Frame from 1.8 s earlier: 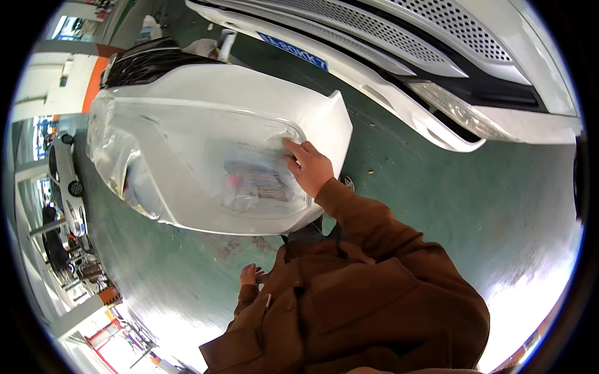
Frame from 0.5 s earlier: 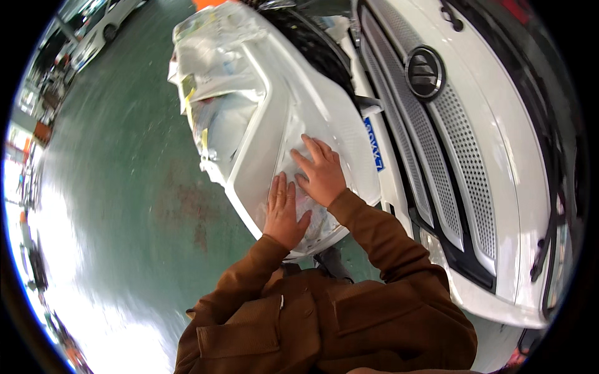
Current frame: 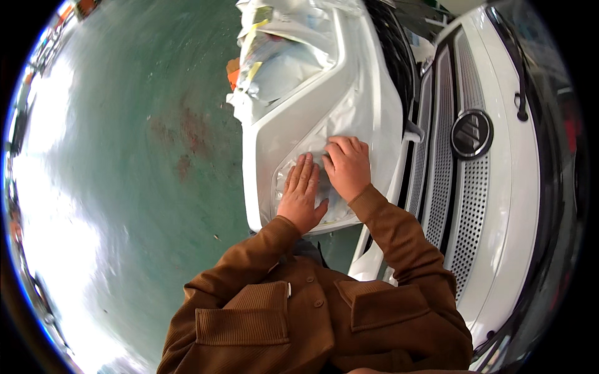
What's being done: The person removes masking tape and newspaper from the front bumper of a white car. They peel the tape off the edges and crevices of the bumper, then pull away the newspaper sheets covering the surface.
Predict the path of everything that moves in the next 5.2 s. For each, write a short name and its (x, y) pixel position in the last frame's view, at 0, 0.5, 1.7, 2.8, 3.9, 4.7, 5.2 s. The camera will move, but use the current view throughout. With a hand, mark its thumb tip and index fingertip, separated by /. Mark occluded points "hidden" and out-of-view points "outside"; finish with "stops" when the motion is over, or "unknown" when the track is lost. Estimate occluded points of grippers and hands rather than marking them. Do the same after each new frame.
paint-covered newspaper masking sheet with taped edges: (329, 159) (329, 159) (329, 159) (335, 151) (336, 155) (330, 170) (329, 175)
left hand: (324, 202)/(317, 165) (329, 199)/(322, 164) (314, 203)/(313, 172) (319, 202)/(320, 171) (319, 202)/(317, 166) (326, 184)/(303, 153) (346, 192)/(338, 172)
right hand: (325, 158)/(325, 143) (320, 152)/(329, 133) (312, 129)/(309, 132) (320, 129)/(319, 132) (330, 132)/(329, 136) (335, 130)/(339, 137) (291, 176)/(285, 170)

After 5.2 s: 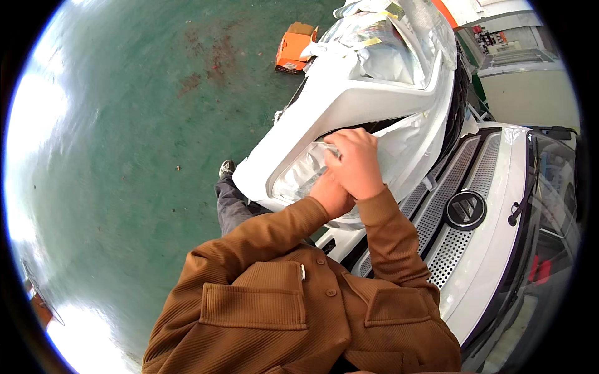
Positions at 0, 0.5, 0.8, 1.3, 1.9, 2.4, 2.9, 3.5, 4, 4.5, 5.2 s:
paint-covered newspaper masking sheet with taped edges: (370, 168) (371, 167) (370, 168) (364, 170) (360, 173) (361, 172) (361, 172) (363, 171) (364, 172) (359, 171) (342, 152)
left hand: (359, 193)/(362, 172) (346, 202)/(350, 177) (310, 196)/(312, 170) (305, 196)/(304, 169) (302, 195)/(299, 164) unknown
right hand: (331, 149)/(329, 139) (325, 152)/(324, 150) (319, 153)/(323, 151) (307, 155)/(316, 145) (308, 150)/(312, 152) (308, 153)/(312, 153) (308, 155)/(312, 154) (306, 170)/(311, 171) (310, 198)/(314, 197) (320, 211)/(325, 209) (323, 203)/(324, 198)

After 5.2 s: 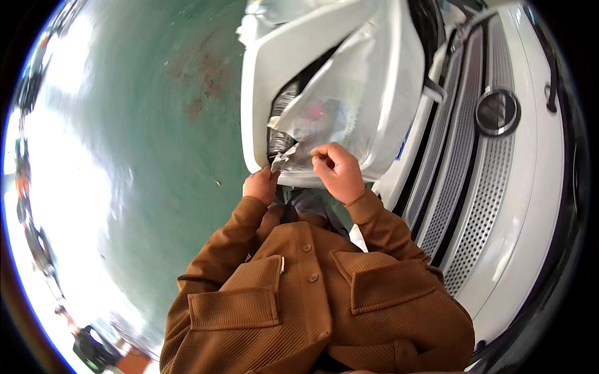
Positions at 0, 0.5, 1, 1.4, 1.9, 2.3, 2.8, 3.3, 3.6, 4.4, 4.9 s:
paint-covered newspaper masking sheet with taped edges: (332, 103) (302, 104) (305, 93) (306, 95) (309, 93) (308, 94) (311, 98) (335, 94) (337, 90) (334, 86) (340, 83)
left hand: (278, 172)/(270, 177) (267, 169)/(261, 175) (269, 162)/(265, 165) (265, 159)/(264, 161) (263, 156)/(262, 152) (323, 189)/(344, 174) (321, 164)/(349, 141) (315, 143)/(343, 142) (319, 138)/(343, 139) (310, 139)/(335, 139) (322, 131)/(341, 118)
right hand: (315, 162)/(315, 156) (274, 188)/(272, 183) (269, 165)/(260, 165) (275, 164)/(270, 163) (267, 161)/(268, 162) (247, 167)/(254, 156) (247, 181)/(250, 180) (303, 172)/(339, 155) (333, 154)/(358, 146) (341, 140)/(350, 132) (330, 132)/(335, 123)

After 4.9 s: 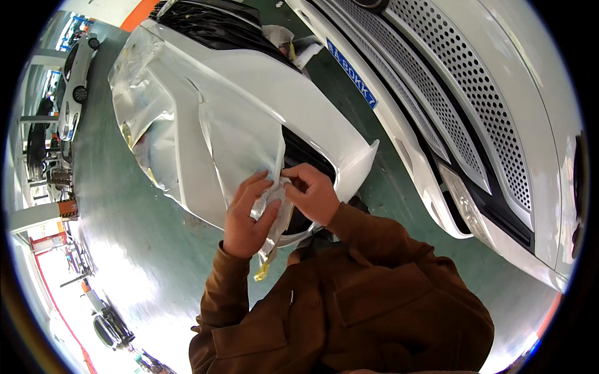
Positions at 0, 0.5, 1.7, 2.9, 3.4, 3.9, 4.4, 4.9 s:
paint-covered newspaper masking sheet with taped edges: (245, 159) (237, 156) (242, 157) (257, 176) (261, 181) (251, 170) (251, 156) (246, 155)
left hand: (272, 204)/(270, 182) (272, 138)/(259, 129) (256, 126)/(251, 131) (244, 134)/(246, 137) (250, 140)/(250, 142) (232, 138)/(217, 130) (221, 118)/(207, 116) (220, 98)/(208, 110)
right hand: (286, 187)/(283, 175) (272, 195)/(269, 184) (272, 202)/(268, 190) (289, 184)/(287, 179) (237, 106)/(244, 97) (241, 110)/(237, 96) (229, 120)/(220, 107) (237, 122)/(227, 114)

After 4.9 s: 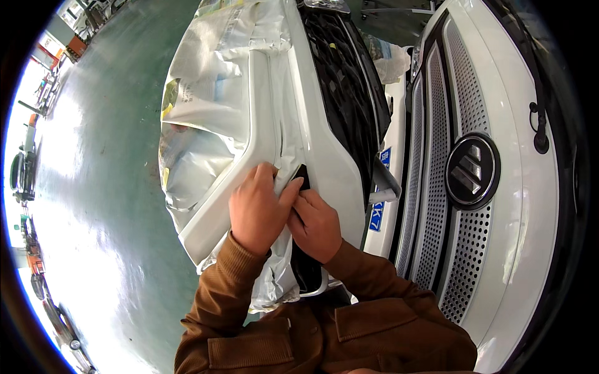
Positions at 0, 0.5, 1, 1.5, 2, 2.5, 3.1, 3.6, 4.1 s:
paint-covered newspaper masking sheet with taped edges: (276, 252) (272, 253) (279, 254) (282, 251) (287, 245) (290, 241) (289, 242) (287, 239) (286, 235)
left hand: (294, 181)/(273, 176) (289, 176)/(277, 178) (297, 175)/(287, 175) (300, 170)/(288, 162) (296, 167)/(294, 150) (291, 160)/(289, 158) (285, 155)/(281, 147) (289, 140)/(287, 137) (279, 134)/(277, 131)
right hand: (288, 210)/(286, 196) (309, 175)/(310, 159) (313, 164)/(312, 160) (306, 160)/(307, 152) (330, 155)/(329, 148) (330, 163)/(328, 155) stops

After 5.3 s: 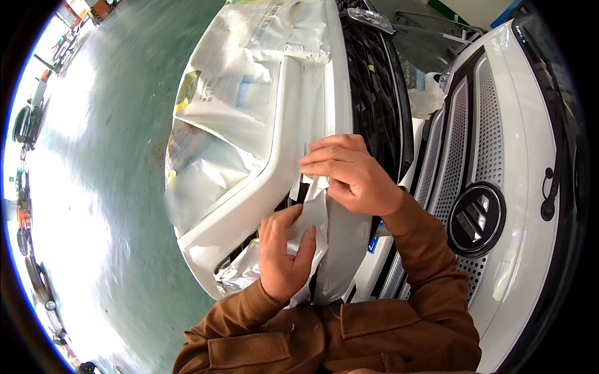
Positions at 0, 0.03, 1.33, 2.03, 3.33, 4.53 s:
left hand: (307, 233)/(299, 207) (310, 235)/(303, 210) (323, 222)/(314, 178) (337, 218)/(330, 171) (347, 211)/(336, 165) (345, 209)/(336, 165)
right hand: (328, 181)/(309, 177) (325, 184)/(308, 180) (331, 171)/(338, 168) (309, 146)/(312, 137) (317, 101)/(317, 99) (311, 147)/(314, 142)

